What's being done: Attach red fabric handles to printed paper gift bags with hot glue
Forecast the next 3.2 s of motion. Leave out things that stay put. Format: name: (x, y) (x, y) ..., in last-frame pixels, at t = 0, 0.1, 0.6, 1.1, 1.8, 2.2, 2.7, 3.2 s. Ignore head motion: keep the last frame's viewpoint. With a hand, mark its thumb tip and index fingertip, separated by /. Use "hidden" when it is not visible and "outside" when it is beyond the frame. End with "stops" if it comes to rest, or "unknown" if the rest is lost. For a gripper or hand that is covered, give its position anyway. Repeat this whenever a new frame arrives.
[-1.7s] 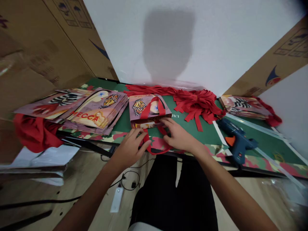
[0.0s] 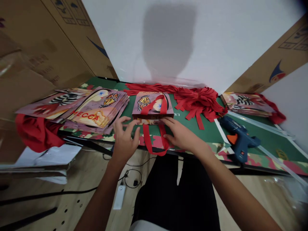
left hand: (138, 128)/(138, 121) (140, 124)/(132, 114) (146, 125)/(144, 114) (148, 130)/(142, 115) stops
right hand: (166, 134)/(158, 120) (169, 134)/(158, 121) (173, 137)/(162, 124) (166, 133)/(162, 129) (164, 131)/(162, 130) (164, 131)/(162, 130) (166, 130)/(162, 129) (170, 136)/(165, 132)

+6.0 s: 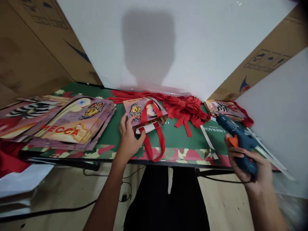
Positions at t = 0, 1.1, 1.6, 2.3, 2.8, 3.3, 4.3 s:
blue hot glue gun: (240, 139) (166, 129) (164, 128) (165, 126) (169, 126) (171, 126) (158, 128)
left hand: (142, 131)/(136, 118) (145, 133)/(136, 119) (146, 134)/(135, 118) stops
right hand: (239, 151)/(235, 143) (164, 140)/(164, 141) (162, 140)/(160, 143) (164, 139)/(165, 143) (166, 139)/(168, 140) (170, 137)/(171, 139) (166, 140)/(173, 144)

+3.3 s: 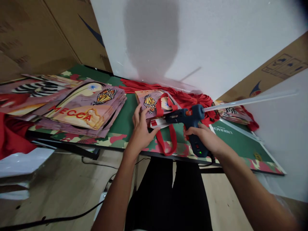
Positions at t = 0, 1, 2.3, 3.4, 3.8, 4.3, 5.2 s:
blue hot glue gun: (190, 120) (183, 119) (181, 122) (186, 120) (189, 119) (189, 117) (194, 118)
right hand: (185, 132)/(186, 134) (181, 134)/(190, 138) (180, 134)/(177, 137) (183, 133)/(184, 139) (185, 132)/(187, 137) (185, 132)/(191, 135) (187, 133)/(189, 136)

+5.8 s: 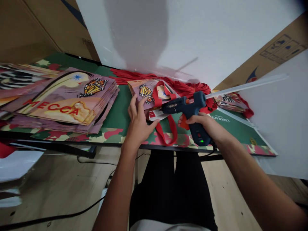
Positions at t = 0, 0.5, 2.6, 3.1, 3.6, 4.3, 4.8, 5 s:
butterfly-print paper gift bag with red handles: (151, 96) (151, 96) (155, 94) (157, 95) stops
blue hot glue gun: (190, 109) (188, 111) hidden (217, 123) stops
left hand: (156, 120)/(148, 100) (156, 120)/(148, 100) (154, 118)/(146, 99) (144, 112)/(148, 101) (154, 123)/(157, 113) (156, 123)/(155, 113) stops

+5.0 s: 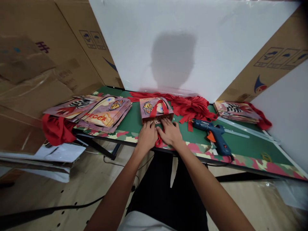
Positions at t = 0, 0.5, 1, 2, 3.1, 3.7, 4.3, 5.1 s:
butterfly-print paper gift bag with red handles: (156, 109) (156, 109) (155, 110) (154, 119) (156, 118) (157, 117) (155, 118) (154, 121)
blue hot glue gun: (216, 132) (216, 132) (228, 134) (236, 138) stops
left hand: (154, 128)/(155, 122) (154, 127)/(155, 122) (156, 128)/(156, 122) (151, 141)/(154, 135) (154, 142)/(155, 133) (143, 129)/(133, 115) (146, 128)/(137, 115) (145, 128)/(148, 126)
right hand: (158, 127)/(160, 119) (189, 125)/(188, 122) (227, 143)/(231, 145) (172, 134)/(172, 137) (165, 138)/(173, 133) (168, 126)/(173, 113) (168, 123)/(171, 114) (164, 131)/(164, 123)

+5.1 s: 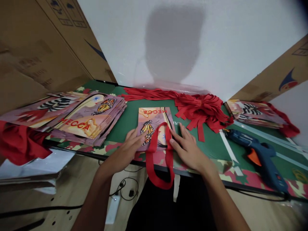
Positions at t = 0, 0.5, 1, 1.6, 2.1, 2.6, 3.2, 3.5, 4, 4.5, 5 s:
butterfly-print paper gift bag with red handles: (156, 128) (158, 128) (156, 127) (156, 126) (157, 127) (156, 127) (156, 127) (156, 128) (157, 128) (171, 170) outside
left hand: (145, 140)/(148, 134) (148, 131)/(148, 132) (151, 129)/(154, 127) (154, 130)/(156, 125) (154, 130)/(157, 126) (155, 130)/(157, 128) (154, 130)/(157, 128) (139, 121)/(140, 119) (153, 141)/(145, 127) (161, 194)/(147, 155) unknown
right hand: (169, 143)/(168, 130) (176, 228)/outside (158, 124)/(158, 124) (158, 126)/(159, 126) (159, 125)/(160, 123) unknown

